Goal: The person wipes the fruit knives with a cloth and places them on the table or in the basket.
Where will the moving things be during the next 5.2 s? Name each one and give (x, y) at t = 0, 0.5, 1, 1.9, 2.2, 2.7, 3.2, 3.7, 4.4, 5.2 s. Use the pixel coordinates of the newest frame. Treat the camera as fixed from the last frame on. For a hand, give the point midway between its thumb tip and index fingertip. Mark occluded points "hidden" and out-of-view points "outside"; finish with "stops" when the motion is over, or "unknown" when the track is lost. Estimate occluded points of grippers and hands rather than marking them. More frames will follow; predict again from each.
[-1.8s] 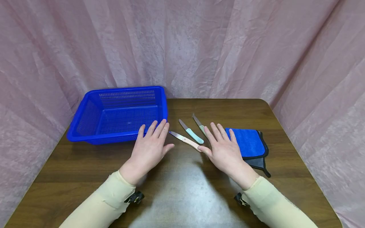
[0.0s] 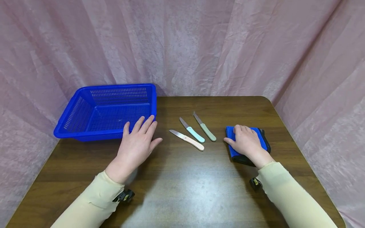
fruit knife with pale pink handle: (186, 139) (186, 139) (186, 139) (186, 139) (188, 139) (186, 139) (181, 138) (181, 138) (176, 140) (175, 134)
blue cloth with black trim: (247, 145) (247, 146) (245, 148) (245, 148) (245, 148) (245, 149) (243, 150) (244, 152) (243, 151) (225, 146)
left hand: (158, 130) (171, 134) (181, 141) (194, 149) (195, 149) (192, 150) (183, 148) (177, 143) (167, 145) (165, 139)
right hand: (228, 136) (227, 138) (226, 139) (225, 138) (225, 139) (224, 140) (224, 141) (224, 143) (226, 141) (210, 132)

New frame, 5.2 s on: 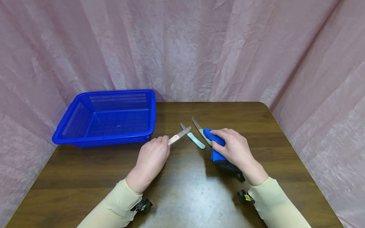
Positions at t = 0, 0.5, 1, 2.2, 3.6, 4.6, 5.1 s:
blue cloth with black trim: (224, 151) (211, 146) (204, 146) (213, 142) (206, 146) (214, 143) (218, 142)
right hand: (209, 137) (196, 134) (188, 134) (196, 128) (188, 134) (196, 129) (201, 126)

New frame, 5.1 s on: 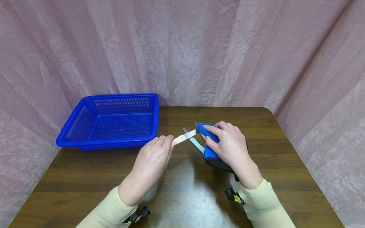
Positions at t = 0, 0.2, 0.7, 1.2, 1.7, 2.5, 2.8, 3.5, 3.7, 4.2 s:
blue cloth with black trim: (221, 147) (223, 147) (215, 148) (209, 152) (210, 152) (219, 148) (220, 148) stops
right hand: (204, 131) (206, 130) (198, 134) (192, 139) (193, 139) (201, 133) (205, 131) (210, 128) (209, 128) (206, 129)

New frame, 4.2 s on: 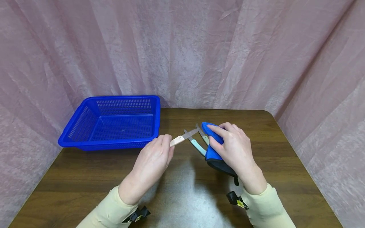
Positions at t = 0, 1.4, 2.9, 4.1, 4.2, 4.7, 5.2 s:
blue cloth with black trim: (222, 148) (221, 148) (210, 156) (219, 150) (220, 150) (223, 149) (211, 152)
right hand: (208, 131) (206, 130) (191, 143) (202, 135) (203, 134) (208, 131) (194, 139)

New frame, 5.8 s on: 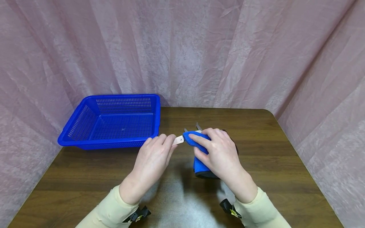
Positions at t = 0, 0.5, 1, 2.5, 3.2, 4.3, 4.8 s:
blue cloth with black trim: (210, 153) (213, 152) (218, 150) (212, 153) (212, 155) (219, 151) (222, 151)
right hand: (191, 141) (195, 138) (200, 134) (193, 141) (193, 142) (201, 136) (205, 134)

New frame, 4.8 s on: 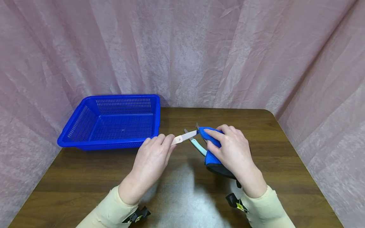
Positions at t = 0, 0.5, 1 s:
fruit knife with pale pink handle: (177, 139) (175, 139) (163, 131)
blue cloth with black trim: (222, 151) (225, 150) (230, 148)
left hand: (172, 142) (169, 141) (157, 135)
right hand: (205, 135) (210, 133) (213, 133)

